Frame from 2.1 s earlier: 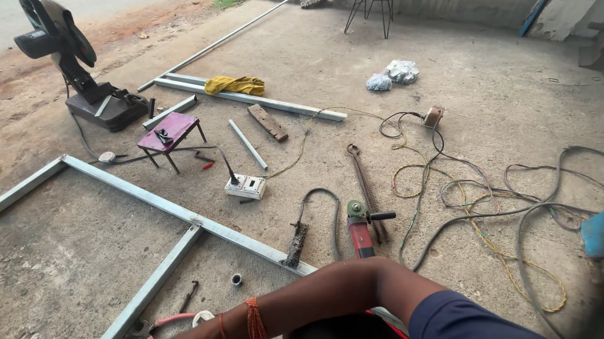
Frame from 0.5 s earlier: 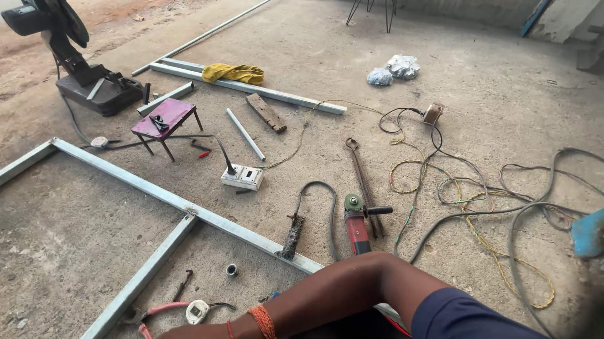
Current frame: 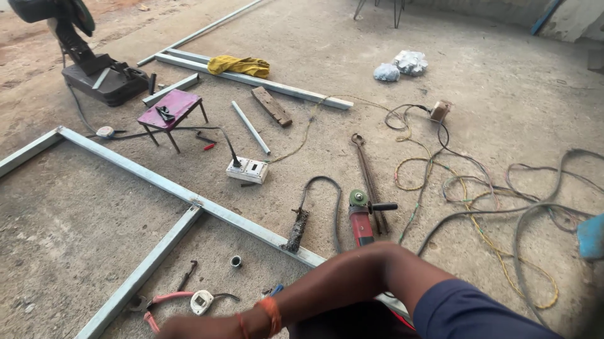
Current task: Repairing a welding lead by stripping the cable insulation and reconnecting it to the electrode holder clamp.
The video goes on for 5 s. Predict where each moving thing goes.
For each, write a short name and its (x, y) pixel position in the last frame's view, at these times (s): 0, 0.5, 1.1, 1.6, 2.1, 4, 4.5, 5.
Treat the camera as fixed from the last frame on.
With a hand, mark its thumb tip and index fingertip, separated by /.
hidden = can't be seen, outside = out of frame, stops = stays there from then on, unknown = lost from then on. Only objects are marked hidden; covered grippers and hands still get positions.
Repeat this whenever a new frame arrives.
dark grey welding cable: hidden hidden (165, 331) outside outside (182, 284) outside outside
right hand: outside outside (165, 331)/(172, 327) outside outside (199, 249)/(199, 243) (172, 307)/(169, 309) outside

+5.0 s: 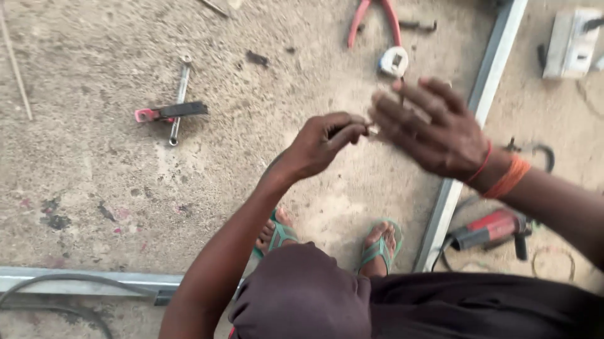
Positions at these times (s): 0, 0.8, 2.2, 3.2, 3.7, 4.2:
dark grey welding cable: (361, 124) (355, 137) (349, 95) (357, 106) (364, 110) (359, 108)
left hand: (361, 129)/(366, 126) (356, 150)/(361, 136) (352, 101)/(354, 84) (357, 117)/(357, 99) (361, 120)/(362, 106) (372, 110)/(365, 101)
right hand: (384, 124)/(375, 103) (371, 139)/(368, 134) (366, 91)/(358, 89) (366, 104)/(358, 98) (374, 105)/(372, 98) (371, 98)/(375, 89)

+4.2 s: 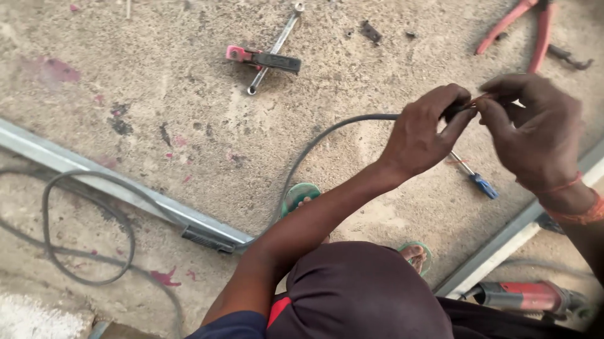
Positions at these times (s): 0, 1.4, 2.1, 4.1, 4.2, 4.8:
dark grey welding cable: (461, 106) (391, 37) (359, 79) hidden (342, 157) (341, 94)
red and black electrode holder clamp: (263, 59) (263, 59) (294, 60) hidden hidden (333, 50)
left hand: (475, 112)/(468, 101) (265, 69)/(276, 80) (280, 55)/(298, 57) (324, 83)/(322, 79) (327, 78)/(325, 75) (323, 88)/(319, 70)
right hand: (481, 99)/(487, 90) (383, 55)/(377, 44) (367, 94)/(369, 84) unknown

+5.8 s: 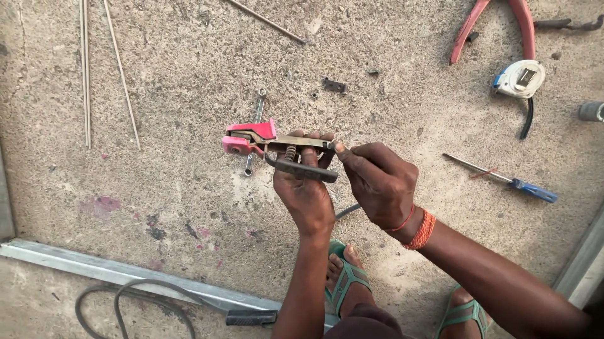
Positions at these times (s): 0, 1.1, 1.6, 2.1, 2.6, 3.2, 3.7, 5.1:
dark grey welding cable: (336, 148) (339, 148) (340, 142) (339, 145) (339, 149) (318, 146) (314, 133) (354, 93)
red and black electrode holder clamp: (279, 149) (279, 151) (285, 147) (281, 150) (280, 154) (268, 144) (262, 131) (306, 77)
small black clamp plate: (333, 85) (333, 85) (333, 85) (333, 85) (333, 85) (333, 85) (290, 69) hidden
left hand: (309, 150)/(303, 135) (308, 148)/(303, 138) (314, 147)/(306, 130) (318, 150)/(303, 128) (312, 147)/(303, 133) (290, 144)/(285, 139) (287, 133)/(280, 122) (323, 84)/(332, 79)
right hand: (345, 155)/(341, 149) (354, 154)/(345, 140) (350, 149)/(351, 141) (352, 154)/(350, 144) (353, 159)/(348, 145) (369, 86)/(370, 77) (333, 79)/(335, 64) unknown

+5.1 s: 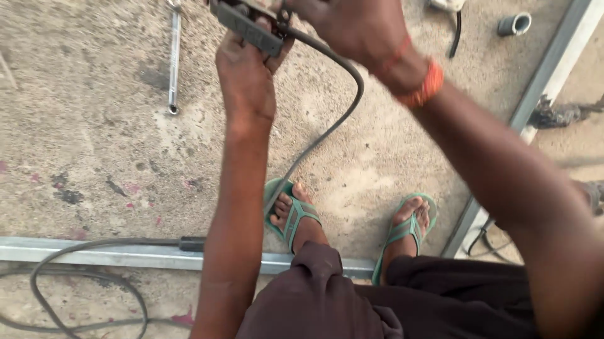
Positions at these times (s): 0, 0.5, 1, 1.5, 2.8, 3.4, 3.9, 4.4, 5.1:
dark grey welding cable: (302, 37) (307, 69) (310, 57) (319, 54) (312, 64) (295, 69) (303, 62) (318, 54) (323, 53)
red and black electrode holder clamp: (245, 19) (252, 69) (254, 60) (262, 59) (249, 68) (230, 75) (231, 56) (247, 38) (251, 32)
small black clamp plate: hidden (271, 56) (276, 33) (297, 19) (284, 30) (265, 51) (247, 29) (263, 5) outside
small dark screw: (308, 2) (308, 2) (308, 2) (308, 2) (308, 2) (308, 2) outside (271, 15) hidden
left hand: (266, 27)/(275, 22) (273, 67)/(283, 53) (276, 59)/(289, 42) (284, 63)/(298, 47) (276, 66)/(281, 55) (255, 75)/(263, 73) (259, 67)/(254, 43) (281, 51)/(273, 27) (288, 46)/(286, 33)

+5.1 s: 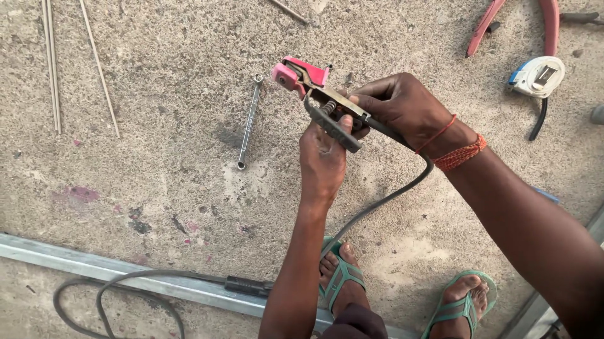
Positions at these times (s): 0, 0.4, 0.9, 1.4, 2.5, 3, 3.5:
dark grey welding cable: (378, 124) (376, 129) (364, 120) (340, 129) (362, 135) (347, 128) (347, 120)
red and black electrode holder clamp: (318, 100) (319, 100) (310, 106) (282, 122) (297, 119) (291, 118) (294, 115)
small black clamp plate: (357, 123) (359, 130) (336, 133) (317, 136) (337, 136) (329, 133) (333, 125)
left hand: (349, 118)/(347, 101) (350, 119)/(350, 103) (339, 122)/(339, 115) (305, 132)/(303, 120) (326, 133)/(328, 132) (321, 129)/(321, 128) (322, 128)/(324, 121)
right hand: (353, 101)/(347, 106) (354, 105)/(347, 96) (357, 128)/(345, 99) (376, 83)/(374, 78) (347, 121)/(341, 117) (353, 132)/(343, 103) (345, 129)/(342, 113)

